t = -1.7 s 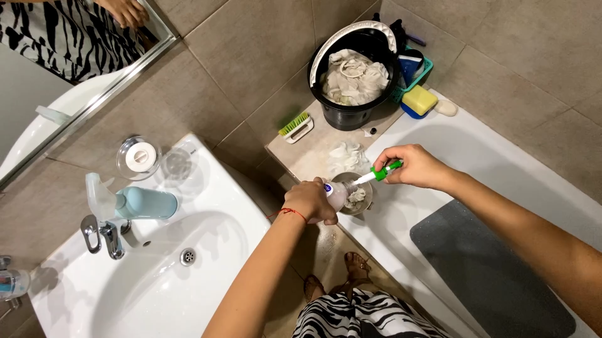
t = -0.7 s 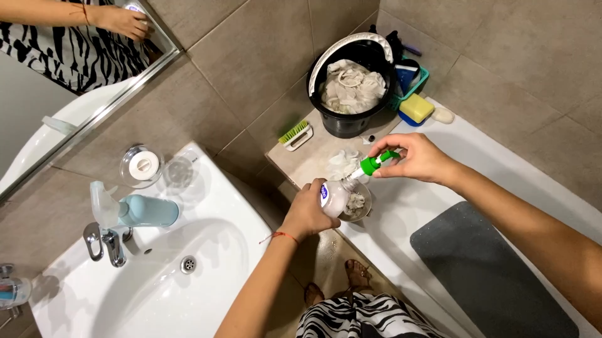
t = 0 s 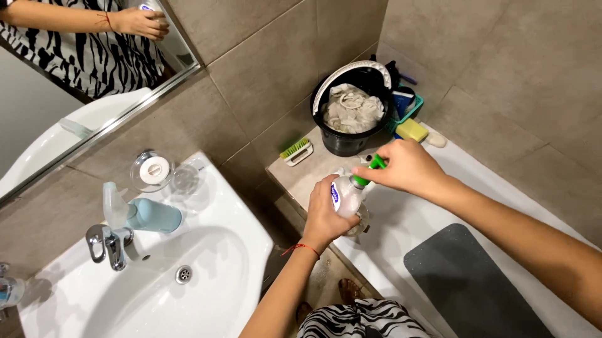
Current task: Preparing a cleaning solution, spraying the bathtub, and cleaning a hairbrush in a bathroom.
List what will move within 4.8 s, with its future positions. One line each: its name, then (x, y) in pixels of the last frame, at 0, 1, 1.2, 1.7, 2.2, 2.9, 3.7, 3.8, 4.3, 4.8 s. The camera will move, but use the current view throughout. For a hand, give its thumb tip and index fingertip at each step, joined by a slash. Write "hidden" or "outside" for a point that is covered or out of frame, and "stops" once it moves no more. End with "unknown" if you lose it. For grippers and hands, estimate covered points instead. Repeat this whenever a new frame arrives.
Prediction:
clear soap bottle: (346, 197) (335, 169) (329, 163) (324, 167) (313, 166) (271, 168) (203, 167) (202, 165) (195, 164) (193, 161)
green soap pump: (366, 175) (329, 129) (327, 120) (331, 130) (313, 135) (253, 134) (187, 144) (186, 145) (177, 144) (174, 143)
left hand: (356, 217)/(336, 176) (355, 191)/(335, 147) (350, 187)/(329, 143) (341, 188)/(313, 144) (331, 186)/(297, 142) (292, 175)/(246, 154) (223, 216)/(154, 223) (214, 229)/(159, 240) (182, 255)/(137, 268) (179, 219)/(140, 232)
right hand: (355, 180)/(378, 173) (337, 147)/(320, 92) (318, 145)/(328, 78) (330, 158)/(325, 100) (321, 153)/(322, 75) (257, 152)/(244, 115) (188, 157)/(177, 134) (187, 155)/(176, 135) (179, 155)/(169, 135) (231, 157)/(219, 137)

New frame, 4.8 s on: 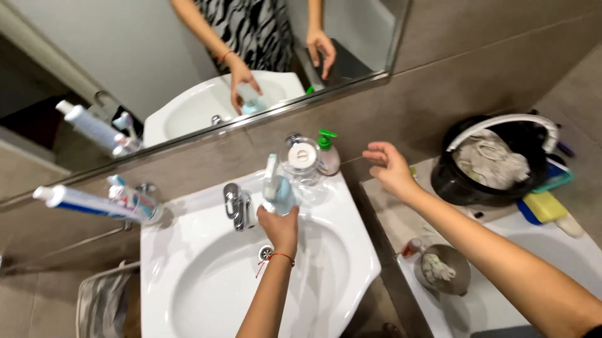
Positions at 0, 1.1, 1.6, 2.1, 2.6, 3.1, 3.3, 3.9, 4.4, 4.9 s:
light blue spray bottle: (277, 191) (282, 185) (462, 278) outside outside outside outside outside outside outside
left hand: (298, 206)/(262, 201) (299, 192)/(272, 179) (439, 277)/(431, 268) outside outside outside outside outside outside outside
right hand: (374, 170)/(371, 147) (414, 242)/(408, 232) (435, 273)/(480, 257) outside outside outside outside outside outside outside

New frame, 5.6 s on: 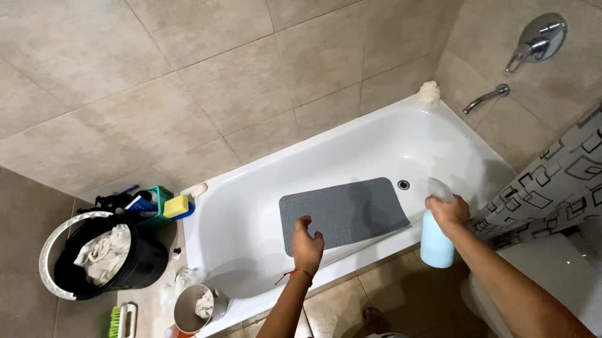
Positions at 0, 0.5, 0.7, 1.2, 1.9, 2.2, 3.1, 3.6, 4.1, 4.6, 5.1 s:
light blue spray bottle: (436, 234) (453, 245) (456, 253) (437, 253) (434, 260) (448, 263) (452, 249) (444, 240) (449, 239) (443, 243) (414, 256)
left hand: (318, 234)/(308, 220) (322, 234)/(314, 220) (323, 234)/(314, 219) (320, 235)/(311, 220) (308, 238)/(299, 225) (314, 234)/(305, 220) (315, 234)/(306, 219) (310, 237)/(300, 224) (307, 241)/(297, 227) (309, 243)/(298, 229) (304, 259)/(291, 246)
right hand: (429, 203)/(439, 205) (451, 210)/(459, 213) (457, 216)/(464, 222) (436, 217)/(447, 218) (406, 228)/(411, 223) (421, 233)/(430, 223) (455, 214)/(466, 219) (454, 214)/(463, 220) (448, 206)/(456, 213) (438, 207)/(446, 216) (385, 233)/(393, 231)

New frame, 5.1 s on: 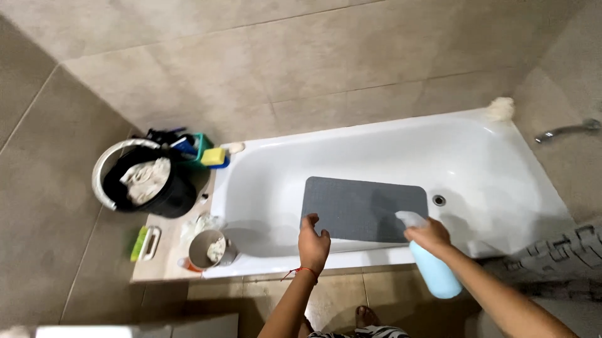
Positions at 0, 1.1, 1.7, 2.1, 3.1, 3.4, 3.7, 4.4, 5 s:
light blue spray bottle: (432, 263) (396, 187) (418, 162) (426, 169) (453, 170) (472, 156) (535, 120) (545, 164) (536, 203)
left hand: (322, 231)/(314, 216) (286, 263)/(272, 247) (308, 195)/(293, 175) (316, 183)/(301, 164) (334, 160)/(321, 139) (344, 142)/(330, 120) (352, 137)/(338, 114) (382, 130)/(371, 107) (382, 137)/(369, 113)
right hand: (408, 233)/(416, 234) (392, 163)/(391, 156) (416, 131)/(415, 119) (416, 137)/(413, 130) (459, 135)/(462, 124) (480, 118)/(488, 123) (560, 85)/(567, 79) outside (574, 172)/(590, 184)

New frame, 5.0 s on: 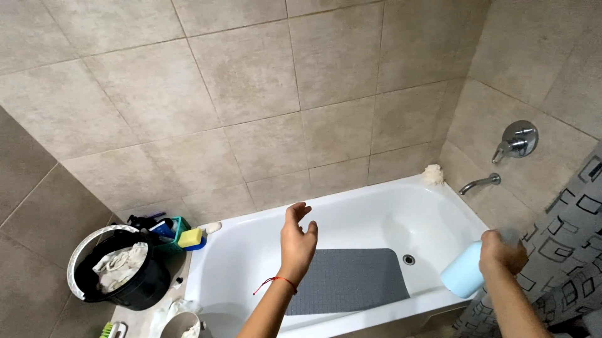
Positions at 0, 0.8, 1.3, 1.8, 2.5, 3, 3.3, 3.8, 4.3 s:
light blue spray bottle: (469, 267) (441, 192) (300, 229) (191, 271) (239, 327) (325, 324) (364, 316) outside outside
left hand: (312, 223)/(302, 204) (292, 235)/(282, 217) (218, 279)/(204, 262) outside/(118, 331) outside outside/(184, 335) outside/(214, 325) outside outside
right hand: (487, 236)/(506, 246) (455, 166)/(467, 148) (298, 201)/(294, 190) (180, 240)/(179, 235) (216, 303)/(211, 294) (299, 298)/(308, 290) (344, 285)/(353, 283) (338, 302)/(345, 305) outside

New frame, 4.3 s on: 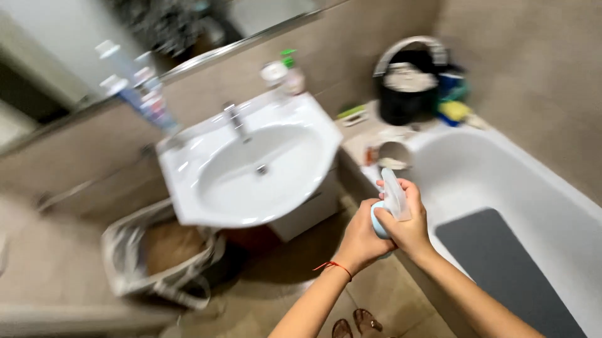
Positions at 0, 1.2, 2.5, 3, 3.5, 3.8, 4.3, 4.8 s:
light blue spray bottle: (386, 211) outside outside outside outside (155, 319) (155, 319) hidden
left hand: (400, 243)/(383, 203) outside outside outside outside outside outside (163, 192)/(170, 184)
right hand: (379, 209)/(392, 183) outside outside outside outside outside (73, 337)/outside (201, 161)/(190, 163)

